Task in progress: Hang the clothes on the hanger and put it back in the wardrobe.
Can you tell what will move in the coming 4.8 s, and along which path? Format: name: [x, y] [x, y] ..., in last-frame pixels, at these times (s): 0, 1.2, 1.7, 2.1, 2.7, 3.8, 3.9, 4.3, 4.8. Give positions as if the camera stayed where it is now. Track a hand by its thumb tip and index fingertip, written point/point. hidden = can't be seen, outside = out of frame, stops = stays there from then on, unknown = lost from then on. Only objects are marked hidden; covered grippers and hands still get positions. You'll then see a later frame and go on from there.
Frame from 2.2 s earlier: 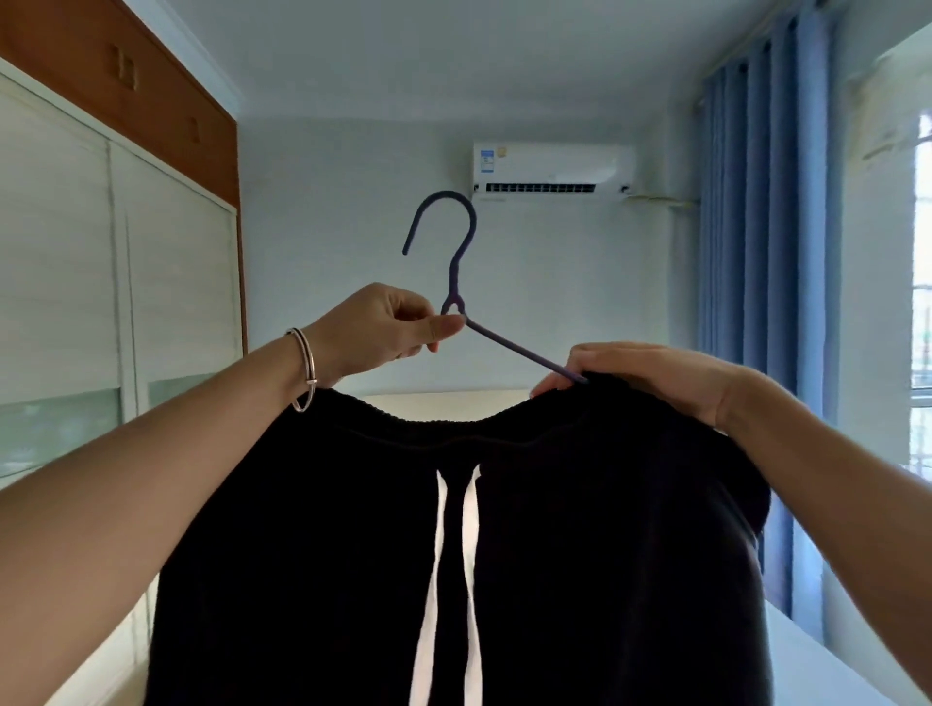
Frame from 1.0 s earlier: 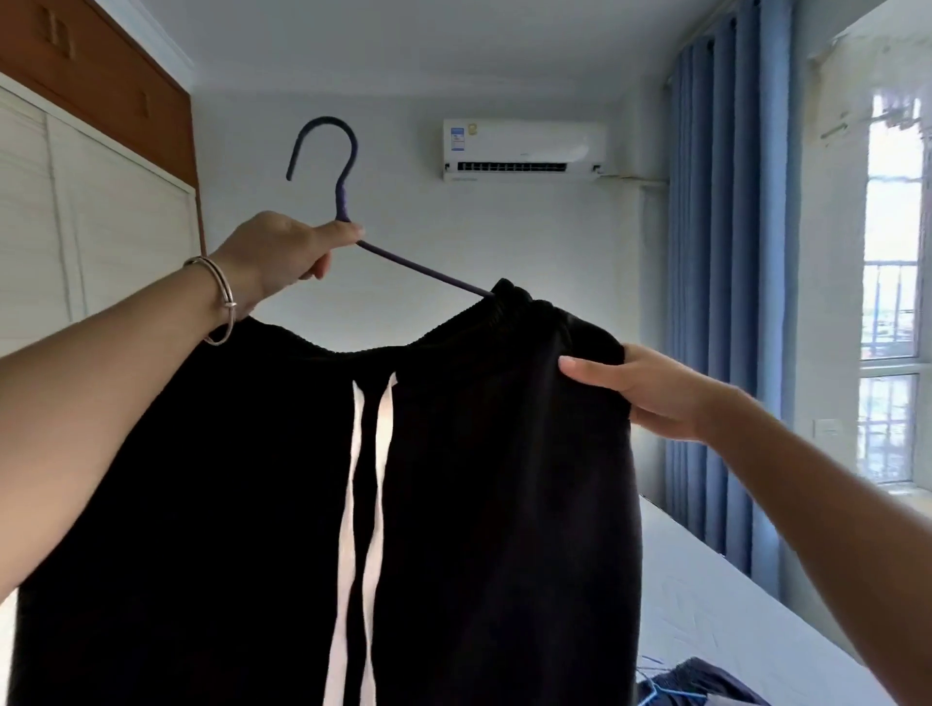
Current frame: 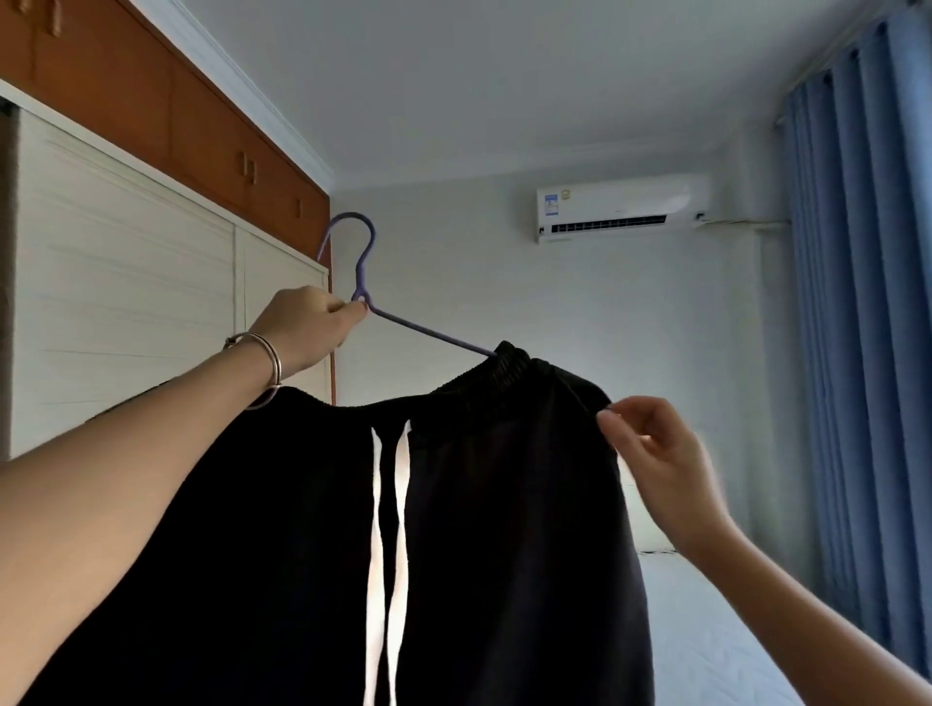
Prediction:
black drawstring pants: [386, 553] [385, 571] [386, 581] [373, 611] [419, 637] outside outside outside hidden
purple hanger: [361, 297] [357, 311] [384, 289] [397, 316] [410, 355] [305, 367] [229, 336] outside hidden
left hand: [368, 292]/[342, 342] [368, 306]/[345, 353] [391, 287]/[376, 330] [408, 322]/[381, 359] [280, 406]/[226, 462] [235, 543]/[180, 534] [147, 545]/[94, 518] unknown
right hand: [596, 418]/[607, 411] [573, 409]/[566, 445] [553, 450]/[534, 437] [452, 338]/[460, 320] [400, 361]/[389, 352] [282, 348]/[291, 359] [202, 314]/[218, 321] outside unknown

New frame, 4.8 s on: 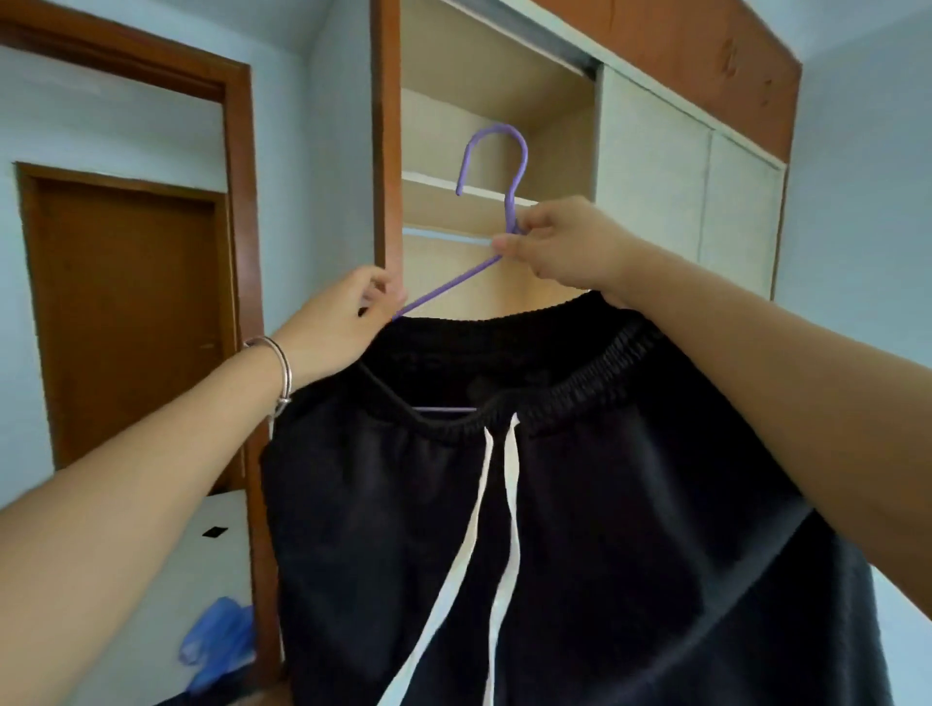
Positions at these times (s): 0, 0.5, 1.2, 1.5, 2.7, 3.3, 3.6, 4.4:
black drawstring pants: [553, 539] [435, 450] [506, 441] [536, 421] [408, 318] [400, 344] [387, 362] [391, 361]
purple hanger: [513, 237] [427, 271] [506, 307] [527, 274] [419, 248] [414, 270] hidden hidden
left hand: [401, 283]/[400, 279] [397, 290]/[397, 310] [493, 322]/[491, 333] [515, 284]/[513, 287] [399, 274]/[397, 278] [438, 373]/[419, 354] [428, 447]/[401, 438] [418, 436]/[417, 421]
right hand: [486, 236]/[501, 255] [421, 265]/[424, 282] [530, 326]/[537, 336] [545, 288]/[554, 294] [424, 265]/[420, 266] [411, 349]/[410, 333] [409, 428]/[407, 430] [414, 444]/[403, 435]

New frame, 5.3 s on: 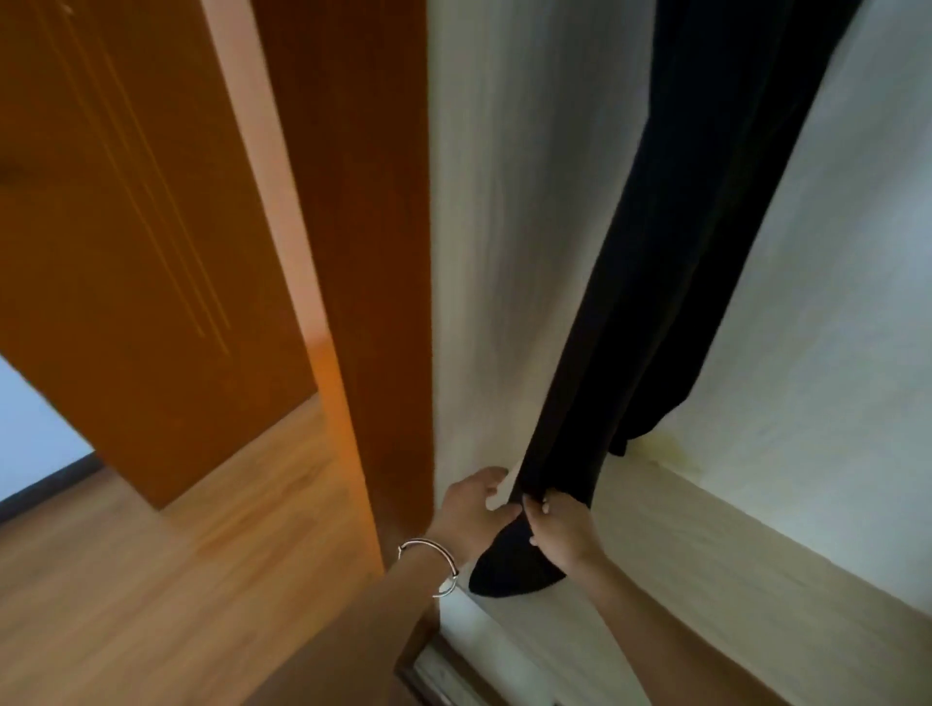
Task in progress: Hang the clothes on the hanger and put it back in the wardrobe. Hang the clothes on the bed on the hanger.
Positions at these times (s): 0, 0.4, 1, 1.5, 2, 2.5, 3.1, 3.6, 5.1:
black drawstring pants: [677, 247] [479, 425] stops
left hand: [520, 500]/[510, 465] [322, 704]/[325, 693] outside outside outside outside unknown
right hand: [522, 492]/[525, 506] [428, 634]/[424, 650] [264, 624]/[262, 643] [98, 544]/[98, 551] outside outside unknown

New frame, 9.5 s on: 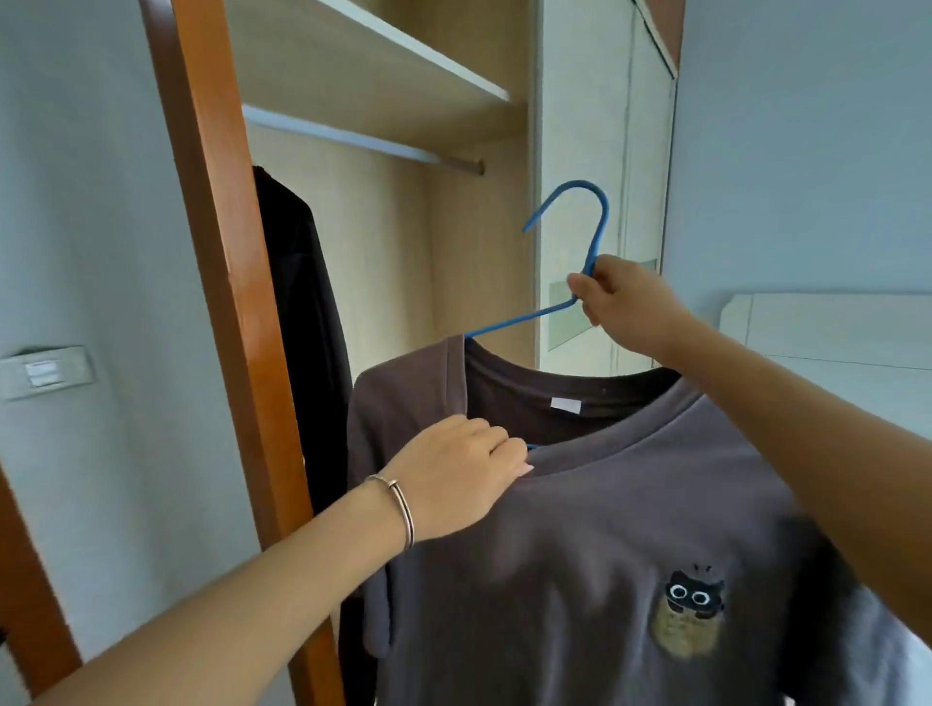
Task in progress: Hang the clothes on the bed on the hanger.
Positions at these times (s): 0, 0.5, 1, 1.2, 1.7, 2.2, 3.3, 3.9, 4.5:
gray T-shirt with cat print: [590, 568] [616, 499] [542, 456] [524, 455] [537, 382] [539, 346] [498, 335] [437, 305] [428, 258]
blue hanger: [587, 277] [613, 287] [540, 250] [531, 249] [532, 241] [515, 236] [472, 234] [411, 206] [411, 157]
left hand: [528, 457]/[497, 472] [565, 391]/[570, 382] [538, 254]/[546, 265] [526, 254]/[529, 266] [525, 329]/[522, 327] [520, 310]/[511, 309] [453, 247]/[449, 235] [391, 219]/[389, 230] [411, 199]/[397, 191]
right hand: [570, 270]/[579, 295] [602, 279]/[608, 302] [527, 239]/[531, 258] [518, 247]/[521, 255] [517, 239]/[519, 244] [504, 233]/[506, 237] [461, 233]/[469, 237] [457, 247]/[454, 249] [435, 184]/[433, 186]

